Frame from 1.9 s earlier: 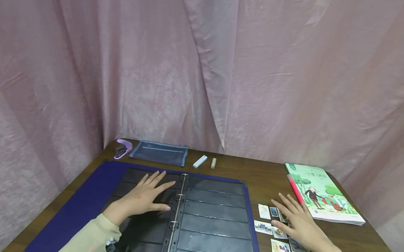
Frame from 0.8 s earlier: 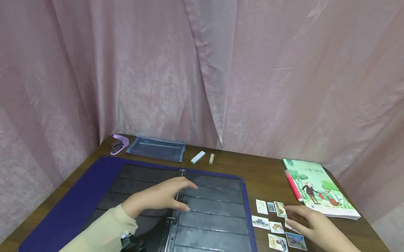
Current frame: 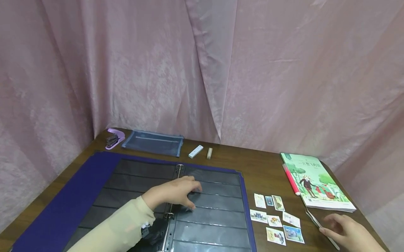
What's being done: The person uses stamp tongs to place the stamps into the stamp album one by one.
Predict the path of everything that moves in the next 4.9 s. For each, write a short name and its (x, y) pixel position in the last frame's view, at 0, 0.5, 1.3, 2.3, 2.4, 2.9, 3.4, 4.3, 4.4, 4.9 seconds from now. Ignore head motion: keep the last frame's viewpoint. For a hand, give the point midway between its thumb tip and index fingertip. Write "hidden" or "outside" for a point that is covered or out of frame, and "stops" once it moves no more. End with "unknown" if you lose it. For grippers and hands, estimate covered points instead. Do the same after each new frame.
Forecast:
metal stamp tongs: (318, 224) (318, 224) (315, 220) (319, 205) (316, 202) (300, 198) (289, 198) (280, 197) stops
right hand: (318, 225) (318, 229) (317, 225) (315, 205) (314, 203) (302, 199) (287, 198) (278, 196) stops

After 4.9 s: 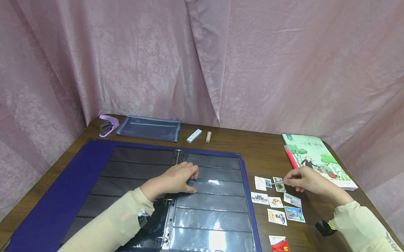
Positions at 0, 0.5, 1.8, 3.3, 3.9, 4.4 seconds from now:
metal stamp tongs: (282, 182) (282, 181) (271, 181) (263, 172) (238, 165) (227, 164)
white stamp with pale drawing: (260, 183) (260, 183) (255, 187) (246, 175) (221, 166) (209, 162)
right hand: (282, 182) (283, 181) (270, 181) (263, 173) (240, 166) (227, 165)

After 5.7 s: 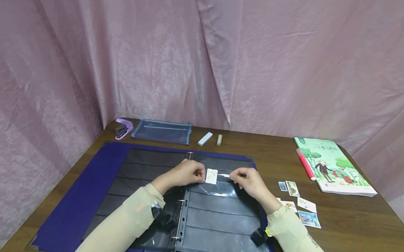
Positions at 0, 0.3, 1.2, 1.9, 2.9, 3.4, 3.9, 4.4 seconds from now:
metal stamp tongs: (227, 176) (226, 178) (226, 178) (226, 179) (227, 178) (235, 174) (250, 174) (272, 176)
white stamp with pale drawing: (211, 176) (211, 180) (210, 183) (210, 184) stops
right hand: (228, 176) (227, 179) (227, 178) (227, 179) (229, 178) (237, 174) (252, 174) (274, 177)

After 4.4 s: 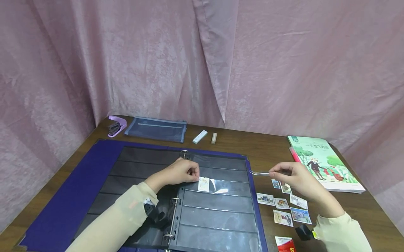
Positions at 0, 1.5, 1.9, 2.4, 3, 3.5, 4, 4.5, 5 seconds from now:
metal stamp tongs: (265, 174) (289, 182) (291, 183) (291, 183) (290, 177) (277, 172) (256, 169) (237, 170) (231, 173)
small blue stamp: (276, 184) (276, 184) (276, 184) (274, 183) (273, 179) (259, 175) (240, 173) (222, 174) (216, 177)
right hand: (267, 174) (289, 181) (290, 182) (291, 182) (291, 178) (278, 172) (257, 169) (239, 169) (232, 173)

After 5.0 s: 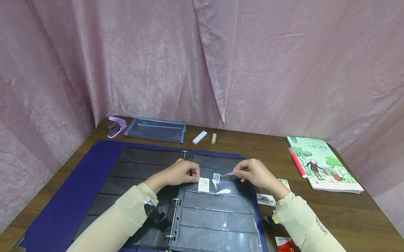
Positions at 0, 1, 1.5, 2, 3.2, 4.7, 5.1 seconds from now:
metal stamp tongs: (231, 174) (229, 179) (231, 177) (243, 171) (288, 176) (302, 184) (302, 185)
right hand: (232, 173) (231, 178) (233, 176) (245, 171) (289, 176) (303, 184) (302, 185)

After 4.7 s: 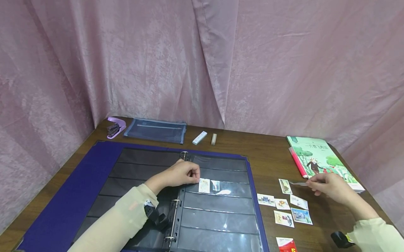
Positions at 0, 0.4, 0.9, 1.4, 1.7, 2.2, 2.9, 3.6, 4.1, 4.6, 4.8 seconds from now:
metal stamp tongs: (302, 184) (302, 185) (302, 184) (303, 182) (301, 180) (291, 176) (267, 170) (252, 172) (250, 174) (249, 179) (249, 181)
tall olive-brown picture stamp: (285, 186) (286, 186) (285, 185) (285, 182) (283, 181) (272, 177) (250, 172) (235, 174) (233, 175) (233, 181) (233, 183)
right hand: (303, 184) (302, 185) (303, 185) (304, 182) (303, 181) (292, 176) (268, 171) (253, 173) (250, 174) (250, 179) (250, 181)

